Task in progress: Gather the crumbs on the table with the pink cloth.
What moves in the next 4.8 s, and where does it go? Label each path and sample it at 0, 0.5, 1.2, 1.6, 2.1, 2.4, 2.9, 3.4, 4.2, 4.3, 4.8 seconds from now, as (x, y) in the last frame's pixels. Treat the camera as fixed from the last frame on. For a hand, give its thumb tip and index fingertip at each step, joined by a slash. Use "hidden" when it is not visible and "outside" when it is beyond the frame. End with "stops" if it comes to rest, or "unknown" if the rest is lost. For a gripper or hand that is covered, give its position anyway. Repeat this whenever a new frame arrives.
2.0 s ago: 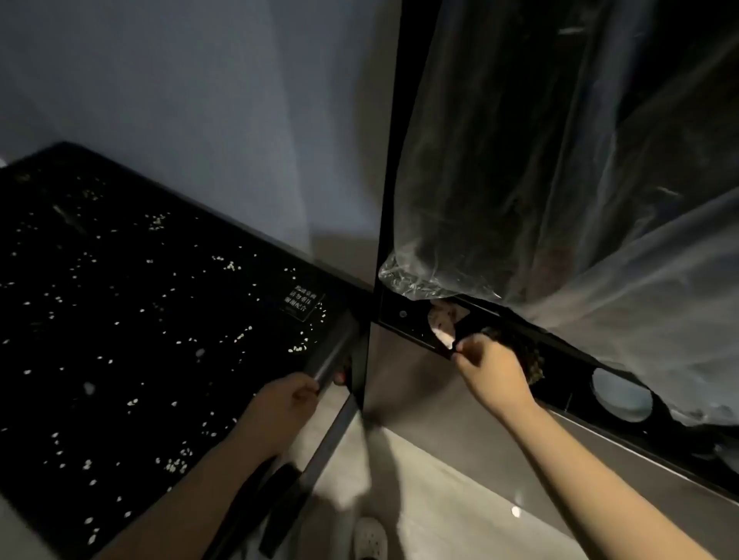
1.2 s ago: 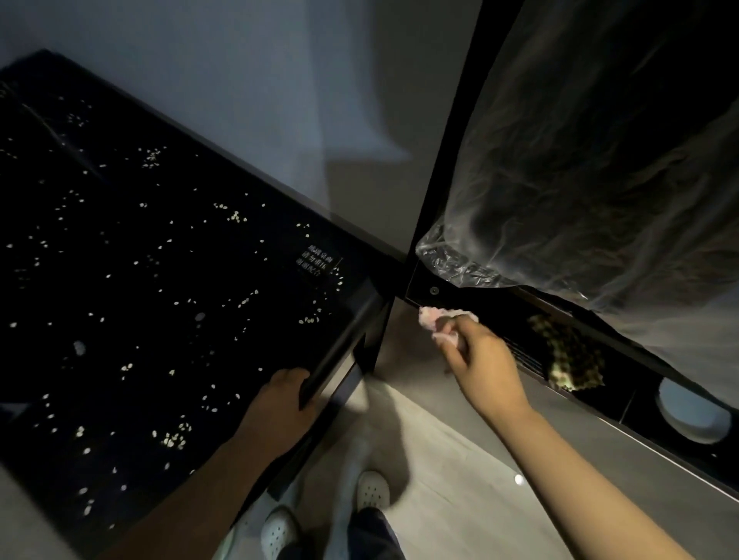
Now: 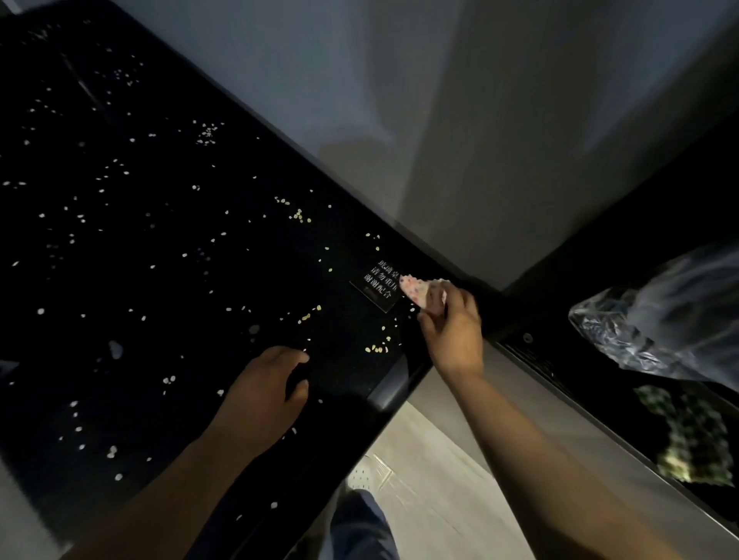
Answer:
pink patterned cloth: (423, 291) (434, 266) (429, 276) (373, 328) (403, 298) (350, 351) (323, 375) (320, 370) (317, 333) (285, 367) (322, 292)
pale yellow crumbs: (379, 345) (379, 345) (379, 345) (371, 351) (358, 362) (351, 373) (320, 398) (288, 431) stops
left hand: (305, 377)/(308, 352) (314, 382)/(301, 355) (311, 388)/(299, 361) (307, 389)/(296, 363) (313, 384)/(297, 370) (290, 390)/(291, 364) (214, 452)/(206, 411) (205, 450)/(208, 415) (204, 446)/(204, 409) (204, 448)/(203, 409) (200, 423)/(195, 391)
right hand: (423, 314)/(439, 285) (451, 279)/(446, 266) (442, 289)/(438, 279) (383, 345)/(378, 335) (413, 316)/(410, 306) (364, 365)/(358, 353) (334, 391)/(331, 375) (334, 393)/(329, 377) (333, 352)/(331, 340) (304, 381)/(299, 370) (340, 303)/(338, 293)

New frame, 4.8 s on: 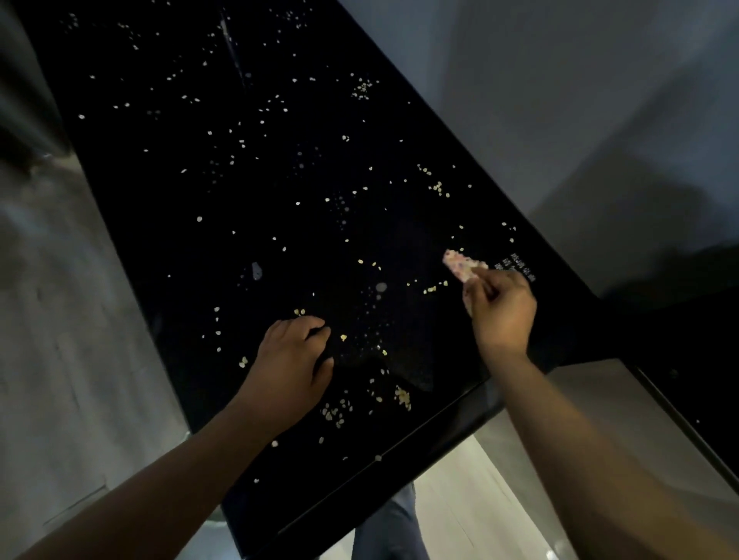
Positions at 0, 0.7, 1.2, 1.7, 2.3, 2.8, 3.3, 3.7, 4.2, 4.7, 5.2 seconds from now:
pink patterned cloth: (464, 268) (475, 250) (514, 212) (461, 218) (499, 175) (418, 229) (469, 167) (405, 235) (421, 267) (430, 276) (434, 316)
left hand: (331, 359)/(327, 328) (351, 310)/(329, 274) (364, 298)/(329, 275) (363, 300)/(330, 277) (363, 298)/(328, 276) (358, 303)/(329, 275) (349, 301)/(331, 276) (341, 296)/(331, 274) (336, 337)/(328, 302) (333, 341)/(328, 305) (310, 373)/(305, 332)
right hand: (479, 283)/(477, 273) (490, 267)/(484, 259) (523, 226)/(523, 219) (475, 234)/(469, 226) (513, 183)/(507, 181) (436, 236)/(426, 230) (483, 174)/(480, 170) (426, 240)/(416, 237) (433, 288)/(427, 279) (440, 293)/(435, 285) (449, 328)/(445, 317)

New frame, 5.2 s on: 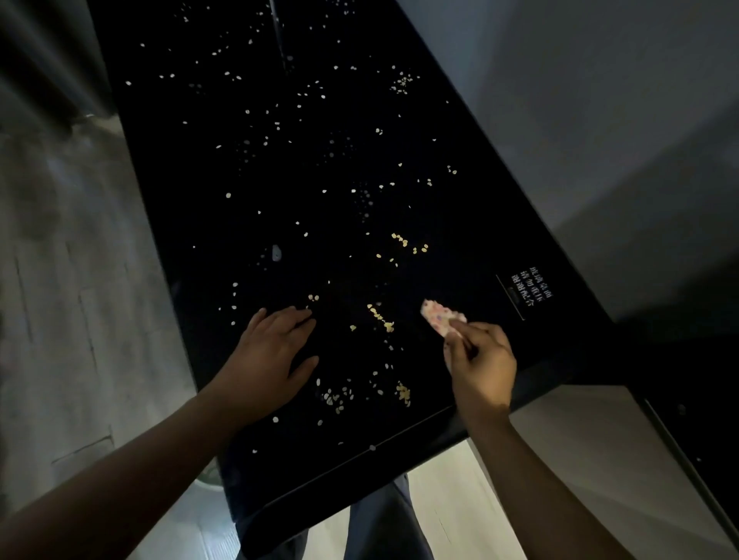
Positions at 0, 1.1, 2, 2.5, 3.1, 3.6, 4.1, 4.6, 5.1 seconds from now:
pink patterned cloth: (443, 319) (360, 388) (391, 426) (334, 414) (256, 393) (341, 390) (397, 363) (360, 325) (400, 282)
pale yellow crumbs: (403, 394) (338, 402) (279, 376) stops
left hand: (316, 357)/(316, 317) (294, 387)/(295, 338) (293, 385)/(294, 341) (207, 403)/(212, 344) (204, 402)/(211, 346) (210, 377)/(212, 339) (213, 369)/(215, 334) (216, 369)/(216, 330) (213, 331)/(217, 315)
right hand: (457, 332)/(454, 321) (369, 409)/(367, 392) (385, 450)/(389, 438) (330, 436)/(338, 424) (247, 415)/(255, 405) (331, 412)/(340, 403) (396, 386)/(402, 375) (359, 349)/(365, 339) (405, 300)/(409, 289)

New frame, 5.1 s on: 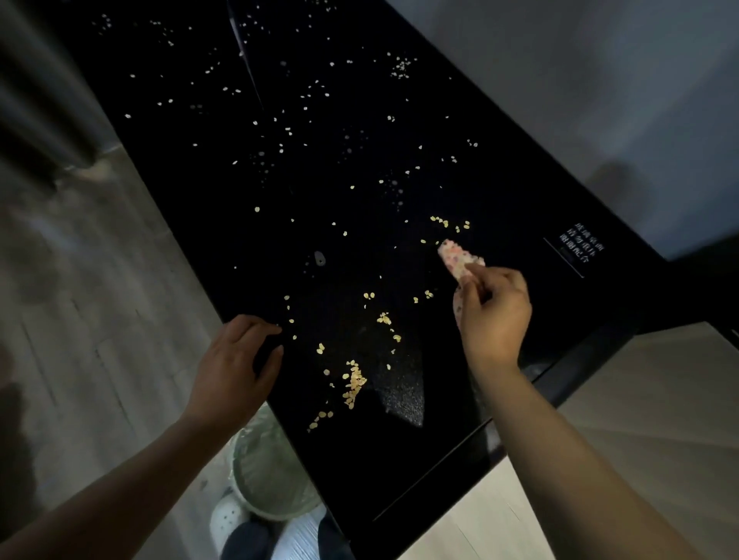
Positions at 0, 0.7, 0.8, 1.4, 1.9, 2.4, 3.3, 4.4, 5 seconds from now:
pink patterned cloth: (460, 261) (431, 278) (450, 259) (457, 213) (408, 244) (402, 266) (401, 394) (386, 360) (363, 437)
left hand: (279, 348)/(277, 332) (275, 308)/(279, 287) (279, 303)/(283, 281) (283, 288)/(286, 284) (280, 288)/(285, 282) (278, 288)/(285, 283) (225, 343)/(239, 309) (228, 346)/(240, 313) (225, 345)/(242, 305)
right hand: (470, 278)/(469, 266) (440, 296)/(439, 282) (457, 276)/(459, 264) (463, 234)/(462, 225) (423, 261)/(418, 247) (413, 286)/(411, 269) (397, 423)/(409, 407) (375, 392)/(385, 377) (346, 462)/(363, 451)

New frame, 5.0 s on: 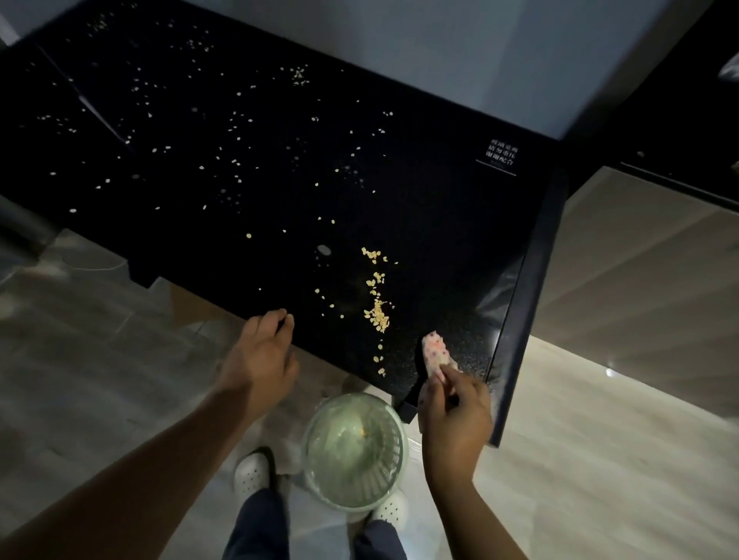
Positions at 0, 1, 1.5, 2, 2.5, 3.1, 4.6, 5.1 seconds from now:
pink patterned cloth: (438, 354) (405, 340) (376, 300) (359, 277) (403, 240) (368, 227) (367, 145) (394, 90)
pale yellow crumbs: (378, 313) (378, 313) (352, 300) (356, 310) stops
left hand: (292, 349)/(284, 315) (225, 314)/(229, 271) (247, 306)/(233, 269) (252, 296)/(234, 269) (250, 299)/(245, 263) (236, 253)/(243, 233) (295, 155)/(288, 132) (286, 147)/(284, 131)
right hand: (436, 378)/(443, 365) (397, 355)/(411, 347) (373, 319)/(382, 308) (355, 300)/(362, 285) (399, 260)/(407, 250) (373, 241)/(379, 228) (369, 160)/(370, 154) (400, 90)/(402, 89)

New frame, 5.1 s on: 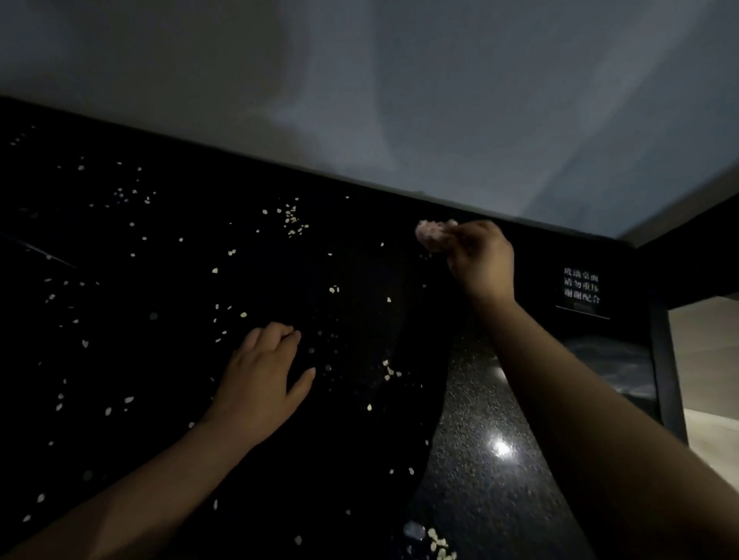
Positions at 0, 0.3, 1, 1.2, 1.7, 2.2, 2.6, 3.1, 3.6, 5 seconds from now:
pink patterned cloth: (435, 234) (406, 262) (365, 217) (360, 293) (351, 183) (322, 247) (333, 289) (286, 171) (287, 287) (388, 323)
left hand: (315, 366)/(299, 327) (315, 365)/(301, 326) (305, 350)/(301, 329) (296, 335)/(297, 317) (290, 306)/(287, 275) (289, 306)/(287, 276) (283, 301)/(285, 273) (241, 310)/(239, 273) (241, 312)/(236, 275) (314, 362)/(315, 310)
right hand: (446, 237)/(445, 230) (420, 279)/(416, 271) (373, 231)/(371, 225) (376, 309)/(367, 302) (363, 183)/(364, 182) (334, 264)/(329, 252) (352, 294)/(343, 288) (301, 169)/(299, 170) (308, 304)/(293, 296) (402, 346)/(393, 336)

